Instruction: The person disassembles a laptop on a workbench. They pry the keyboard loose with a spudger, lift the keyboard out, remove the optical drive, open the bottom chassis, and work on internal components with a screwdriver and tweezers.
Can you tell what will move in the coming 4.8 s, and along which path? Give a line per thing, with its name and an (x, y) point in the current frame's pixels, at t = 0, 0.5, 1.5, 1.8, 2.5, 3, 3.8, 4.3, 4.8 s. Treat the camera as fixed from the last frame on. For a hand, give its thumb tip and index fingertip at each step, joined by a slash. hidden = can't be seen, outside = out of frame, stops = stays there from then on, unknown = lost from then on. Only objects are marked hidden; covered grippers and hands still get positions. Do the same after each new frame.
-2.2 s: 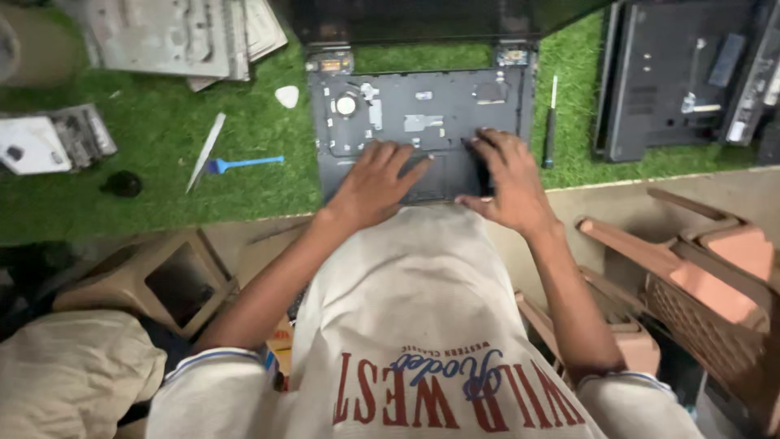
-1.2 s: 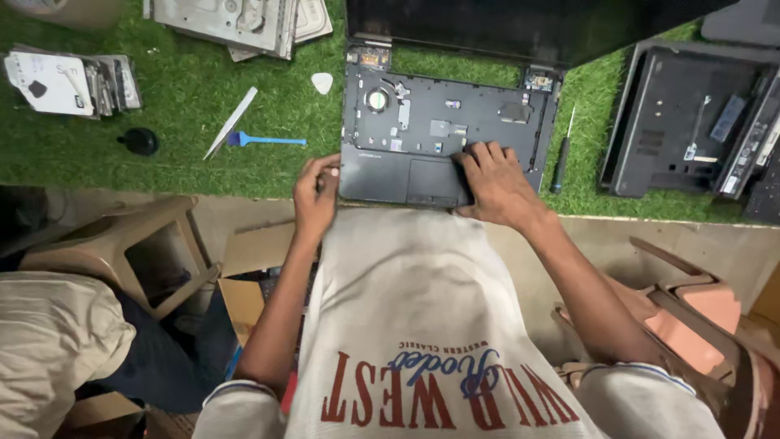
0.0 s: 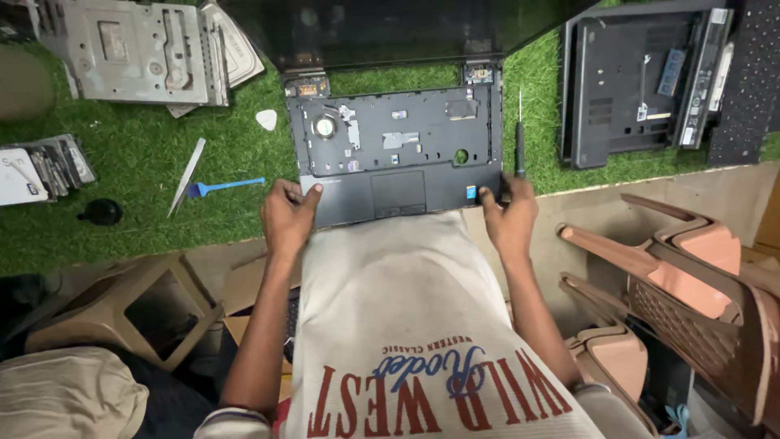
left hand: (320, 189)/(302, 197) (313, 190)/(297, 198) (303, 192)/(291, 198) (307, 194)/(292, 198) (310, 193)/(292, 203) (309, 198)/(295, 201) (315, 189)/(300, 197) (324, 184)/(304, 194) (307, 183)/(288, 193)
right hand: (486, 189)/(505, 174) (510, 195)/(517, 187) (502, 209)/(500, 199) (502, 189)/(498, 191) (494, 167)/(502, 187) (484, 182)/(499, 167) (493, 161)/(507, 170) (493, 152)/(513, 166) (513, 158)/(514, 165)

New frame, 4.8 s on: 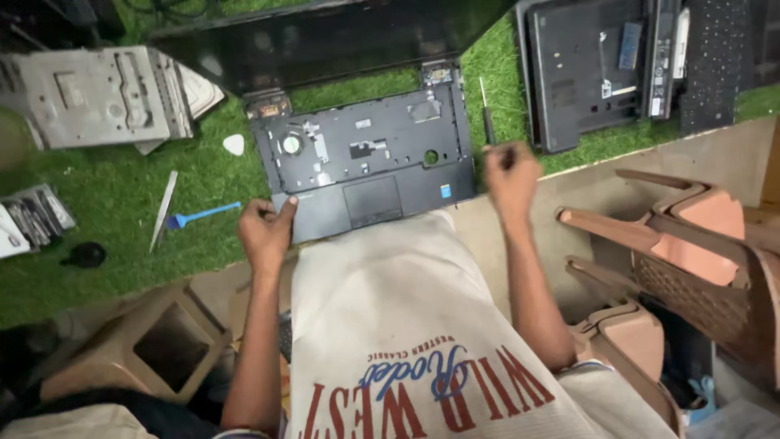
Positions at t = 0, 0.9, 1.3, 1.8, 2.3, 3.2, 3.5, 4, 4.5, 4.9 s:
open dark gray laptop without keyboard: (364, 149) (364, 148) (370, 147) (362, 147) (353, 141) (353, 144) (352, 145) (347, 147) (335, 141) (337, 143)
thin double-ended metal spudger: hidden hidden hidden hidden hidden (514, 156) (520, 203) (513, 195) (504, 181) (510, 138)
left hand: (294, 201)/(277, 213) (293, 199)/(277, 213) (299, 199)/(282, 212) (289, 198)/(272, 214) (275, 191)/(258, 203) (274, 194)/(258, 203) (275, 200)/(254, 207) (297, 202)/(276, 199) (436, 204)/(434, 163) (440, 202)/(429, 172)
right hand: (493, 150)/(496, 157) (487, 154)/(499, 145) (496, 146)/(508, 138) (521, 180)/(518, 178) (474, 184)/(466, 174) (502, 159)/(502, 158) (492, 189)/(479, 186) (493, 185)/(477, 182) (483, 173)/(462, 176) (477, 135)/(475, 136)

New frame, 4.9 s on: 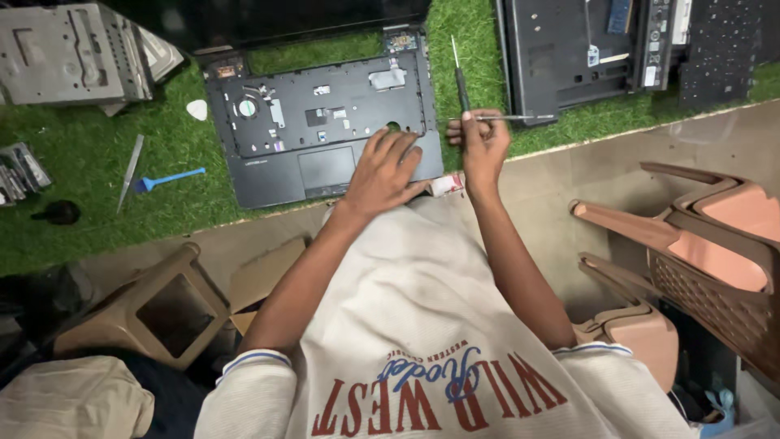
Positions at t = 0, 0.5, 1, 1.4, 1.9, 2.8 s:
open dark gray laptop without keyboard: (322, 118) (327, 120) (328, 124) (322, 140) stops
thin double-ended metal spudger: (505, 118) (505, 116) (492, 122) (486, 160) (472, 173) (481, 158)
left hand: (426, 183)/(415, 151) (430, 185)/(422, 153) (429, 193)/(422, 161) (413, 221)/(407, 190) (405, 231)/(398, 203) (408, 230)/(400, 203)
right hand: (470, 114)/(469, 116) (475, 110)/(474, 118) (478, 113)/(469, 122) (479, 153)/(467, 153) (471, 164)/(457, 165) (476, 152)/(464, 153)

